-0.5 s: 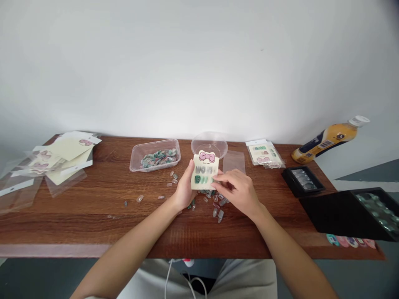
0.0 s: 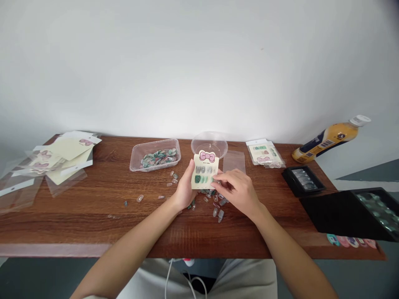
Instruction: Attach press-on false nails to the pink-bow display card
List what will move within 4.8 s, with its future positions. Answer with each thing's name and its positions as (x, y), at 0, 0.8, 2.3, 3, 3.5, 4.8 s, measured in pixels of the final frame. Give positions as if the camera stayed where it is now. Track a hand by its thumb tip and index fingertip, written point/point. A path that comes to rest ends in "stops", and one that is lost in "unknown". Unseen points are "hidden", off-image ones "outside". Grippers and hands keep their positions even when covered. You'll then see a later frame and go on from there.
pink-bow display card with false nails: (205, 171) (205, 171) (199, 165) (195, 163) stops
pale green false nail: (211, 180) (211, 180) (207, 174) (203, 171) stops
left hand: (197, 157)/(216, 162) (196, 157)/(215, 159) (187, 153)/(211, 154) (182, 150)/(207, 154) stops
right hand: (214, 183)/(214, 181) (216, 181)/(214, 183) (226, 175)/(223, 175) (213, 192)/(216, 193) (211, 198)/(213, 199) (209, 191)/(206, 190)

